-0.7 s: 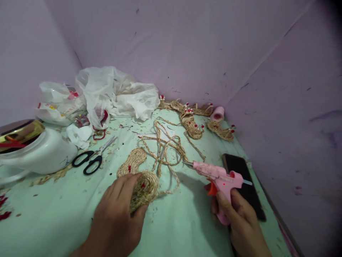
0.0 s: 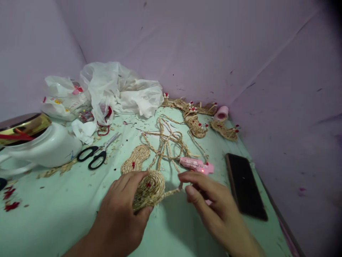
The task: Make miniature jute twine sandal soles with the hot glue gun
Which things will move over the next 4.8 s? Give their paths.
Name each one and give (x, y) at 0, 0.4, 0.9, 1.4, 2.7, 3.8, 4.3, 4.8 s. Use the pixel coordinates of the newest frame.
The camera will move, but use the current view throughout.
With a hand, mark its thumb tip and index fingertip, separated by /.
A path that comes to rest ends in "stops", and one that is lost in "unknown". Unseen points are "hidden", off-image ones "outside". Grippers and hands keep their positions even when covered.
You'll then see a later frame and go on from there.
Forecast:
coiled jute sandal sole: (148, 191) (148, 192) (150, 197) (152, 198) (148, 199) (151, 200) (143, 206) (137, 215)
long jute twine strand: (169, 145) (169, 148) (169, 148) (169, 148) (162, 147) (168, 153) (161, 159) (161, 159)
left hand: (144, 199)/(148, 175) (140, 201)/(150, 179) (139, 207)/(152, 184) (151, 211)/(152, 188) (142, 210)/(147, 203) (149, 212)/(150, 189) (129, 201)/(136, 188) (140, 167)/(135, 157)
right hand: (190, 187)/(181, 181) (174, 198)/(170, 198) (175, 193)/(168, 195) (171, 194)/(168, 197) (157, 211)/(152, 211) (167, 207)/(164, 198) (172, 211)/(166, 195) (144, 227)/(136, 205)

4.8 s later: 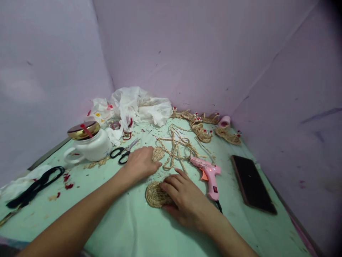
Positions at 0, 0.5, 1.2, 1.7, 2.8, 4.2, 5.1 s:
coiled jute sandal sole: (159, 195) (192, 164) (186, 164) (186, 164) (186, 171) (178, 165) (177, 172)
coiled jute sandal sole: (157, 154) (155, 142) (178, 164) (179, 163) (186, 168) (175, 160) (179, 162)
long jute twine strand: (178, 147) (178, 147) (178, 147) (178, 147) (174, 141) (178, 142) (178, 142)
left hand: (159, 160)/(154, 154) (157, 147)/(154, 139) (178, 167)/(176, 154) (179, 175)/(176, 157) (170, 159)/(171, 156) (174, 161)/(171, 161) (176, 169)/(170, 166)
right hand: (165, 204)/(159, 187) (203, 159)/(194, 155) (188, 161)/(182, 157) (188, 161)/(182, 157) (187, 171)/(188, 162) (183, 173)/(183, 163) (180, 176)/(185, 158)

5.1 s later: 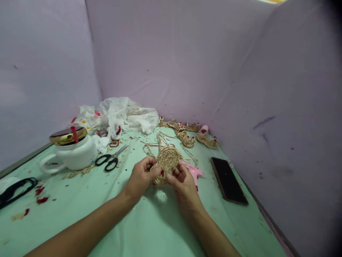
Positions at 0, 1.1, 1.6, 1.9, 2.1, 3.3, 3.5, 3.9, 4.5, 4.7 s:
coiled jute sandal sole: (164, 172) (174, 173) (167, 175) (163, 174) (153, 164) (152, 170) (151, 169) (156, 174) stops
coiled jute sandal sole: (166, 163) (174, 171) (166, 172) (162, 170) (152, 160) (153, 167) (153, 166) (156, 168) stops
left hand: (163, 169)/(157, 167) (161, 162)/(165, 174) (169, 177)/(167, 176) (166, 170)/(166, 170) (154, 159)/(156, 160) (152, 170)/(155, 165) (152, 168)/(154, 165) (157, 172)/(158, 169) (156, 169)/(156, 165) (156, 170)/(150, 161)
right hand: (167, 175)/(171, 159) (179, 162)/(176, 160) (171, 166)/(170, 159) (175, 166)/(171, 159) (168, 172)/(168, 162) (169, 172)/(167, 169) (168, 172)/(165, 170) (159, 181)/(160, 173) (157, 182)/(163, 171) (155, 186)/(161, 172)

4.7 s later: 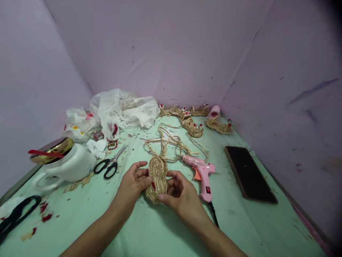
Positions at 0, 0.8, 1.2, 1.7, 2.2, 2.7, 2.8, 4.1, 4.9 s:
pink hot glue gun: (203, 170) (203, 170) (203, 170) (203, 170) (203, 170) (203, 170) (203, 170) (237, 166) (179, 147)
coiled jute sandal sole: (159, 182) (160, 181) (161, 181) (159, 177) (160, 175) (155, 172) (154, 172) (151, 168) (159, 179)
coiled jute sandal sole: (157, 179) (157, 178) (150, 176) (131, 160) stops
left hand: (156, 178)/(149, 165) (161, 180)/(151, 167) (152, 174)/(149, 168) (134, 160)/(131, 159) (146, 168)/(142, 161) (155, 177)/(148, 179) (155, 177)/(147, 181) (155, 176)/(148, 178) (155, 181)/(153, 180)
right hand: (157, 197)/(164, 176) (158, 197)/(164, 177) (161, 185)/(165, 176) (163, 183)/(166, 177) (165, 181)/(167, 175) (176, 176)/(177, 168) (191, 171)/(192, 168) (210, 178)/(213, 177) (174, 169)/(177, 164)

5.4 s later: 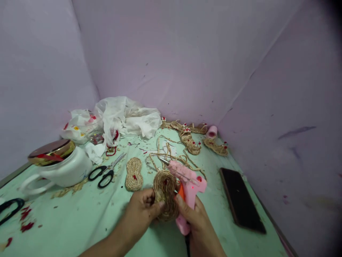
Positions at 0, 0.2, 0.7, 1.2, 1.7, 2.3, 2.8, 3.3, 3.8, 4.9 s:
pink hot glue gun: (188, 184) (186, 187) (203, 157) (211, 158) (216, 145) (206, 152) stops
coiled jute sandal sole: (166, 196) (166, 196) (187, 170) (179, 176) (180, 177) (181, 176) (193, 183) (186, 188) (188, 195) (180, 203)
black-handled scissors: (107, 171) (107, 171) (107, 171) (107, 171) (107, 171) (107, 171) (107, 171) (117, 176) (132, 182) (155, 207)
long jute twine strand: (166, 155) (163, 156) (167, 160) (168, 154) (169, 156) (168, 154) (172, 161) stops
left hand: (169, 200)/(163, 203) (172, 204)/(164, 218) (163, 184)/(162, 192) (178, 186)/(175, 189) (173, 187)/(175, 190) (172, 184)/(174, 180) (110, 169)/(113, 169) unknown
right hand: (178, 193)/(172, 184) (174, 197)/(172, 191) (191, 161)/(190, 160) (197, 160)/(199, 160) (212, 143)/(210, 144) (185, 169)/(188, 164) (192, 178)/(192, 169) (188, 185)/(184, 176) (187, 184)/(183, 176) (177, 193)/(175, 180)

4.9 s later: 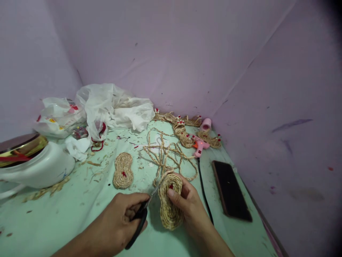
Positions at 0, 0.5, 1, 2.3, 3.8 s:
coiled jute sandal sole: (171, 201) (169, 205) (170, 205) (169, 209) (164, 219)
black-handled scissors: (143, 208) (141, 213) (140, 212) (137, 213) (136, 212)
left hand: (147, 221)/(151, 219) (141, 228)/(145, 227) (142, 230)/(144, 230) (140, 232)/(144, 231) (143, 232)/(144, 233)
right hand: (168, 191)/(167, 176) (165, 195)/(165, 177) (165, 194)/(165, 178) (166, 195)/(169, 171) (159, 204)/(164, 173)

